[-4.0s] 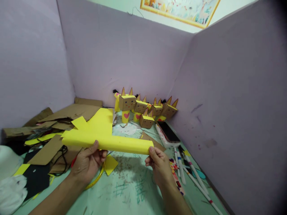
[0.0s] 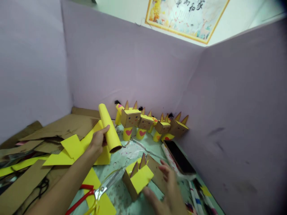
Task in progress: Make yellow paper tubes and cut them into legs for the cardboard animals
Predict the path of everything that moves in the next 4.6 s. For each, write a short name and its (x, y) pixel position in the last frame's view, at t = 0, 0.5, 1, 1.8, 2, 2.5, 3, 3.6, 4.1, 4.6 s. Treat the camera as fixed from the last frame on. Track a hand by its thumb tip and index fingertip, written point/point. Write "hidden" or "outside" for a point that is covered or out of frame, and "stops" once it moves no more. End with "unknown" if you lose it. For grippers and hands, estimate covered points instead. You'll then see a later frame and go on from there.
yellow paper tube: (109, 127) (114, 131) (112, 125) (108, 119) (109, 118) (112, 118) stops
yellow cardboard animal with pink spots: (128, 118) (128, 118) (127, 117) (133, 128) stops
left hand: (111, 126)/(111, 129) (114, 128)/(116, 130) (111, 123)/(112, 124) (109, 117)/(111, 120) (109, 117)/(111, 119) (113, 118)/(115, 120) stops
right hand: (145, 185)/(158, 167) (131, 123)/(143, 118) (122, 117)/(137, 108) (131, 129)/(149, 118) (131, 130)/(148, 118) (131, 129)/(147, 117) (130, 129)/(146, 117) stops

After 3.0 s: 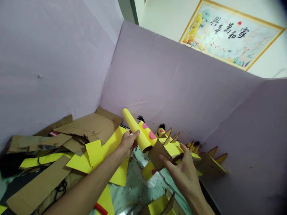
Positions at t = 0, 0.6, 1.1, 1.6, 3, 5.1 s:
right hand: (162, 153)/(179, 142) (161, 153)/(178, 142) (162, 153)/(178, 142) (162, 152)/(177, 141) (199, 173)/(204, 155) (227, 174)/(221, 176)

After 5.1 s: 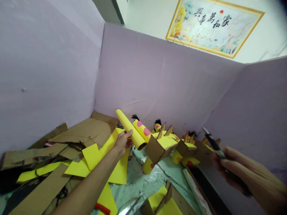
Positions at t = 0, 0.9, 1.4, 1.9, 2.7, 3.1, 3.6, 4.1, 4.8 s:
yellow paper tube: (130, 129) (133, 130) (131, 126) (120, 140) (129, 143) (127, 142) (126, 143) (125, 142) (123, 150)
yellow cardboard animal with pink spots: (155, 143) (154, 144) (163, 142) (164, 152) (164, 152) (164, 152) (163, 151) stops
black pen: (224, 159) (182, 138) (186, 140) (187, 156) (187, 156) (187, 154) (185, 154) stops
left hand: (132, 130)/(133, 131) (133, 130)/(134, 131) (132, 126)/(134, 128) (134, 147)/(130, 146) (137, 148)/(129, 138) (138, 149)/(127, 134) (137, 150)/(130, 139) (137, 151)/(128, 136) (133, 155)/(128, 146)
right hand: (214, 158)/(210, 161) (171, 143)/(178, 134) (169, 146)/(176, 136) (175, 163)/(179, 142) (176, 163)/(177, 143) (176, 162)/(176, 141) (174, 162)/(174, 141) (173, 160)/(174, 141) (174, 159)/(175, 141)

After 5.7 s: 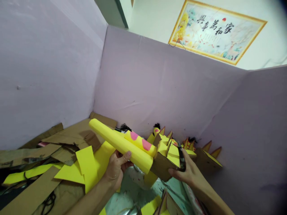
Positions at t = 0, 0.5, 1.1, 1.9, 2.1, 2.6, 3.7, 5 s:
black pen: (182, 159) (182, 157) (181, 157) (206, 160) (178, 176) (197, 165) (153, 165) (165, 156)
left hand: (132, 151)/(129, 144) (133, 150)/(130, 143) (134, 148)/(131, 146) (134, 149)/(130, 146) (135, 148)/(131, 146) (136, 149)/(131, 147) (137, 149)/(132, 147) (126, 137)/(123, 137)
right hand: (169, 166)/(172, 144) (173, 164)/(173, 142) (173, 165)/(173, 141) (179, 154)/(185, 144) (163, 166)/(164, 157) (178, 155)/(180, 154) (151, 165)/(154, 152) (157, 153)/(160, 144)

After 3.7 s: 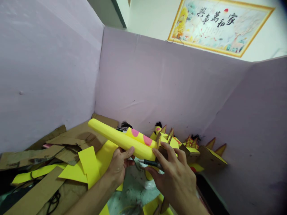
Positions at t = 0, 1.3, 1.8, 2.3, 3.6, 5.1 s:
black pen: (153, 164) (165, 154) (173, 140) (159, 121) (141, 119) (197, 125)
left hand: (137, 148)/(132, 146) (126, 136)/(123, 137) unknown
right hand: (151, 164)/(154, 150) (157, 151)/(159, 142) (168, 132)/(161, 126) (156, 117)/(151, 123) (136, 120)/(134, 124) (183, 120)/(178, 118)

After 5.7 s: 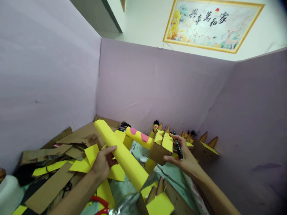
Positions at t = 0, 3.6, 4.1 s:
yellow paper tube: (121, 154) (113, 132) (86, 120)
yellow cardboard animal with pink spots: (156, 147) (163, 138) (147, 125)
black pen: (178, 149) (191, 149) (157, 126)
left hand: (117, 147)/(117, 144) (112, 130)/(111, 129) (93, 119)/(89, 120)
right hand: (164, 154)/(171, 137) (168, 144)/(186, 134) (148, 125)/(160, 119)

